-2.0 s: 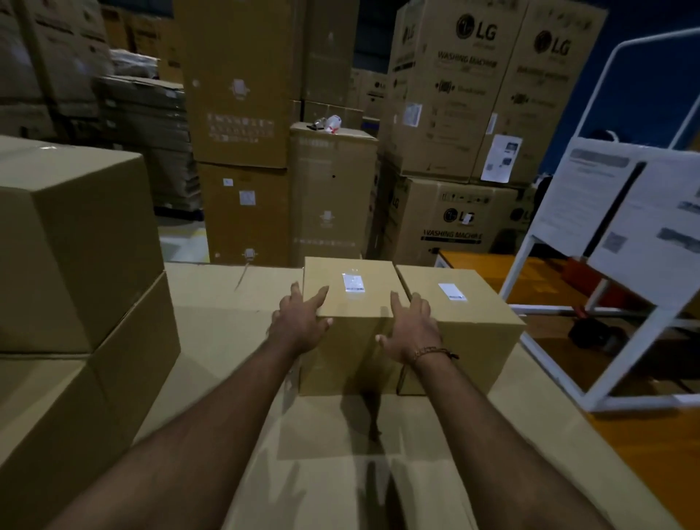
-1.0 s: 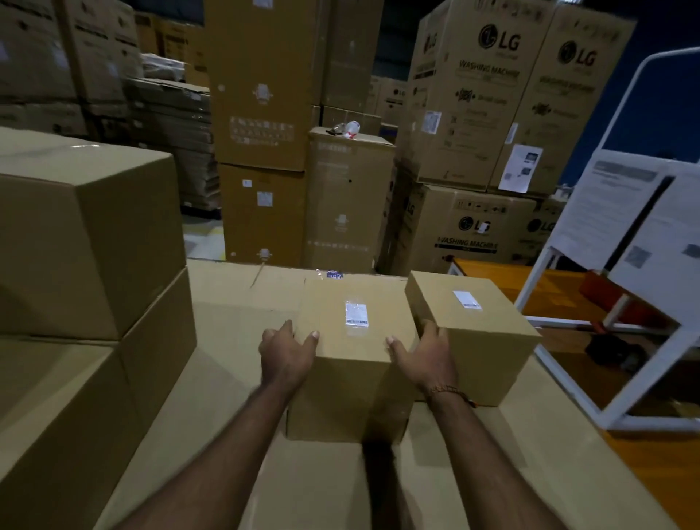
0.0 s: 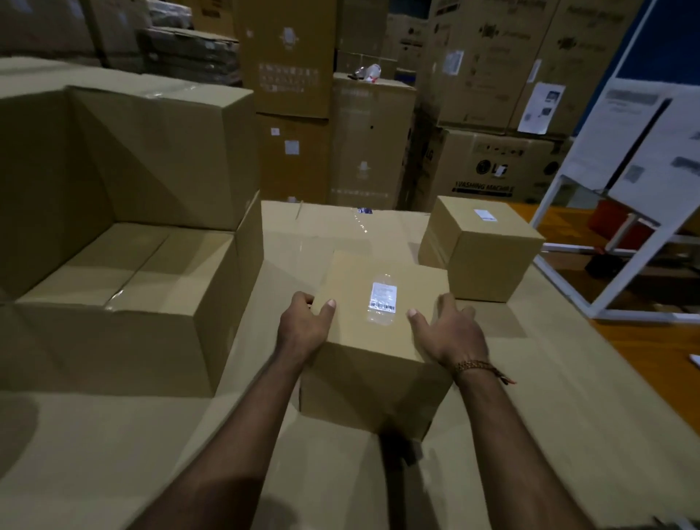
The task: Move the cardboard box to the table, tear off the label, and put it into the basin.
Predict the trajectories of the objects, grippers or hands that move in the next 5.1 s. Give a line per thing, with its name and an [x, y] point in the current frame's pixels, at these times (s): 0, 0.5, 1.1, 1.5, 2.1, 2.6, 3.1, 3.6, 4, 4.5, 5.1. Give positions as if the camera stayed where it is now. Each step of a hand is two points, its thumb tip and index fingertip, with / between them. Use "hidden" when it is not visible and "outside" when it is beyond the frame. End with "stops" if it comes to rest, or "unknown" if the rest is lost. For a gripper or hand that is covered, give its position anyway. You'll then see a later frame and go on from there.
brown cardboard box: [377, 344] [382, 416] [338, 440] [334, 434] stops
white barcode label with tape: [383, 297] [383, 361] [340, 383] [336, 381] [336, 381] [336, 381] [338, 383] [338, 382] [338, 382] [338, 379] [342, 378]
left hand: [332, 298]/[313, 299] [318, 375]/[290, 366] [315, 389]/[308, 334] [336, 404]/[334, 349] [337, 404]/[322, 335] [336, 404]/[335, 349] [337, 404]/[333, 348] [337, 403]/[330, 343] [335, 403]/[296, 323] stops
right hand: [413, 310]/[438, 308] [422, 371]/[445, 346] [384, 392]/[414, 364] [379, 392]/[408, 368] [350, 347]/[350, 335] [355, 337]/[356, 340] [359, 332]/[358, 340] [362, 334]/[360, 341] [362, 331]/[360, 339] [364, 321]/[362, 326] [347, 413]/[361, 333]

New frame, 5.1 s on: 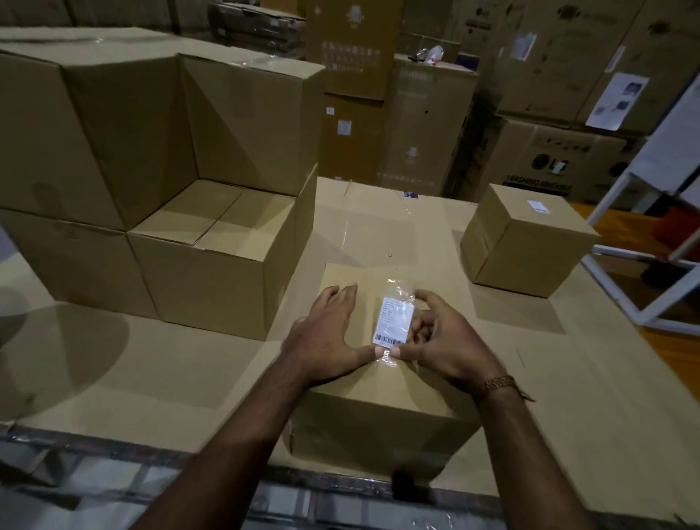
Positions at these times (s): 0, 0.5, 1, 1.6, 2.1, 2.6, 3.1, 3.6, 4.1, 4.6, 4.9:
white barcode label with tape: [394, 322] [392, 320] [391, 321] [392, 321] [405, 306] [399, 308] [397, 306] [371, 303] [72, 282] outside outside
left hand: [385, 345]/[354, 277] [388, 352]/[358, 278] [388, 354]/[356, 279] [388, 355]/[355, 280] [388, 360]/[356, 280] [388, 360]/[355, 285] [387, 360]/[356, 290] [355, 341]/[329, 277] [10, 309]/[7, 288] outside outside
right hand: [391, 357]/[409, 294] [391, 343]/[389, 336] [390, 343]/[386, 333] [391, 340]/[383, 329] [403, 326]/[392, 314] [408, 325]/[393, 319] [407, 322]/[391, 320] [382, 316]/[371, 312] [128, 304]/[125, 295] outside outside

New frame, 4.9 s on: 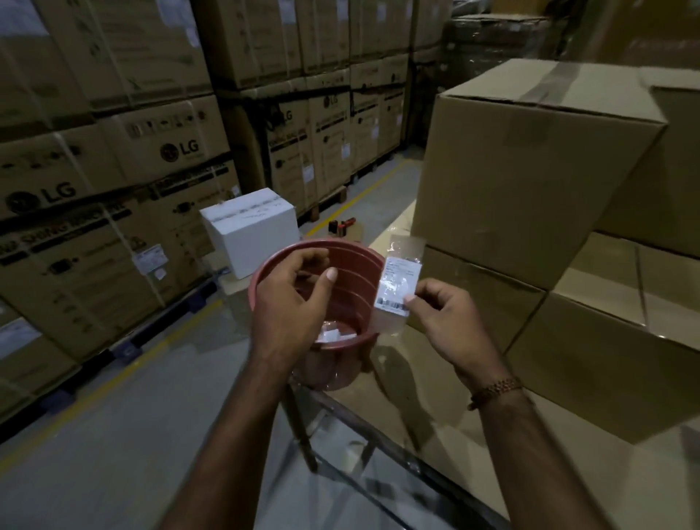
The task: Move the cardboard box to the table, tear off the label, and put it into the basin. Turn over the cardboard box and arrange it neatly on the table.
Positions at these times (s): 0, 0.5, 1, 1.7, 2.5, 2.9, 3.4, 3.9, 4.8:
white barcode label with tape: [397, 285] [340, 280] [329, 297] hidden hidden hidden hidden hidden hidden
left hand: [328, 269]/[324, 251] [298, 261]/[299, 247] [300, 266]/[303, 260] [296, 267]/[300, 261] [402, 312]/[402, 302] [618, 443]/[612, 426] outside outside outside
right hand: [409, 297]/[399, 297] [348, 290]/[353, 283] [336, 304]/[341, 297] [332, 287]/[343, 284] [447, 335]/[445, 336] outside outside outside outside

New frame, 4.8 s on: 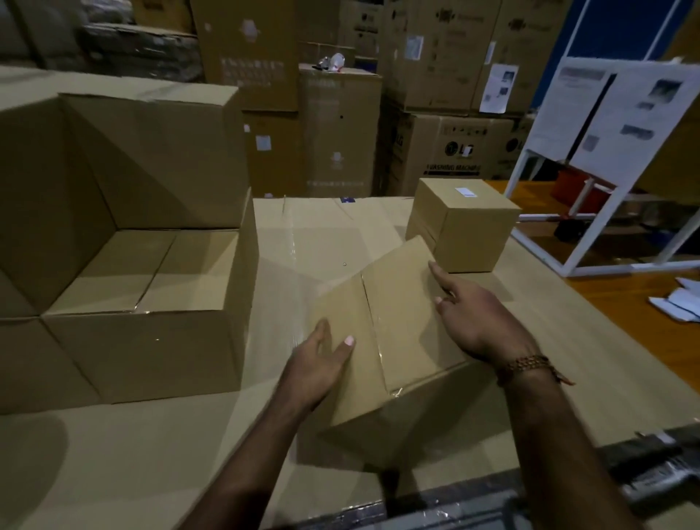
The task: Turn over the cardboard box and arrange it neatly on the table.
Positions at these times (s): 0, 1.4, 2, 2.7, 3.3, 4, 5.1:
brown cardboard box: [399, 352] [365, 385] [307, 300] [193, 202] [170, 224] [171, 217] [152, 208]
left hand: [351, 334]/[321, 313] [277, 416]/[279, 399] outside/[33, 343] outside outside outside outside
right hand: [438, 292]/[429, 256] [441, 389]/[445, 340] [358, 363]/[370, 277] [117, 153]/[188, 76] [125, 167]/[167, 120] [121, 162]/[167, 119] [132, 150]/[212, 113]

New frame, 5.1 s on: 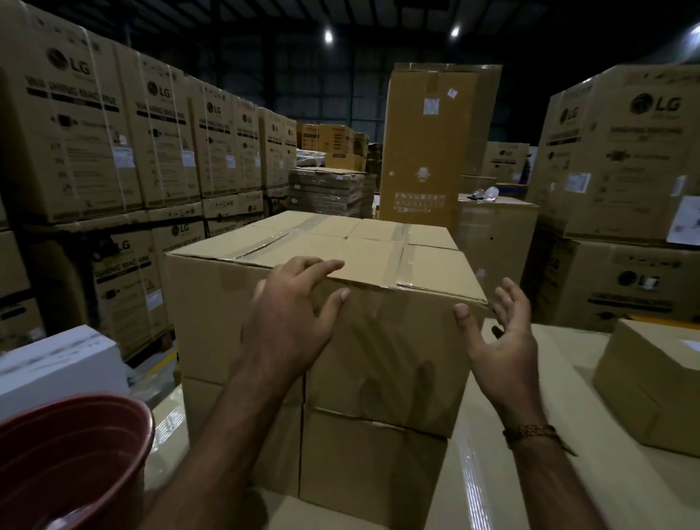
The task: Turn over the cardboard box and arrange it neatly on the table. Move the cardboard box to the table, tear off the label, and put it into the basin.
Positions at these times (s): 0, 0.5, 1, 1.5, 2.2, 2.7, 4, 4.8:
small brown cardboard box: [653, 382] [653, 382] [653, 382] [653, 382] [653, 382] [653, 382] [671, 423] outside
white barcode label with tape: [692, 345] [692, 345] [692, 345] [692, 345] [692, 345] [692, 345] outside outside
left hand: [344, 288]/[338, 259] [374, 420]/[372, 389] outside/[444, 522] outside outside outside outside/[678, 386] outside
right hand: [465, 307]/[510, 277] [473, 420]/[503, 392] outside outside outside outside outside outside

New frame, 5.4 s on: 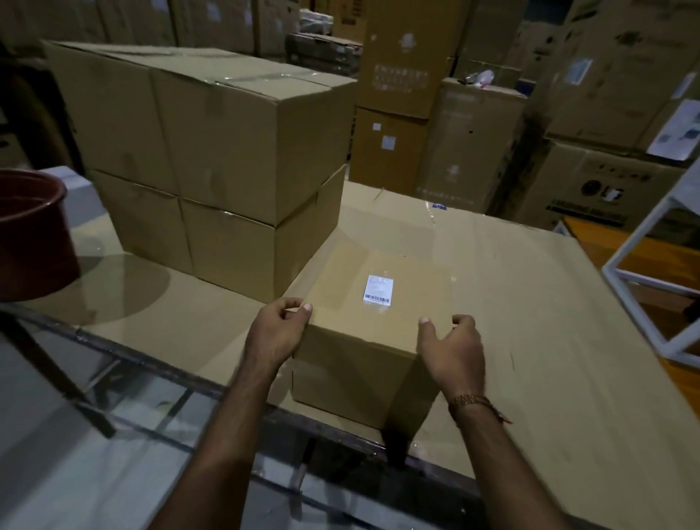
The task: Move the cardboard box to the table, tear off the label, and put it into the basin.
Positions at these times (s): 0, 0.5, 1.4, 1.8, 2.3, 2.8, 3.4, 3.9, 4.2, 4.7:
small brown cardboard box: [372, 337] [368, 335] [360, 324] stops
left hand: [304, 300]/[299, 298] [344, 286]/[353, 266] [366, 293]/[358, 259] [370, 298]/[355, 258] [370, 297]/[355, 258] [369, 297]/[355, 259] [370, 298]/[356, 259] [369, 297]/[355, 259] [371, 297]/[355, 260] [365, 302]/[354, 261]
right hand: [426, 317]/[455, 319] [419, 316]/[451, 299] [390, 271]/[390, 273] [394, 272]/[390, 276] [394, 272]/[389, 275] [393, 271]/[390, 275] [398, 267]/[393, 271] [375, 274]/[387, 253] [367, 304]/[392, 258] [368, 306]/[379, 273]

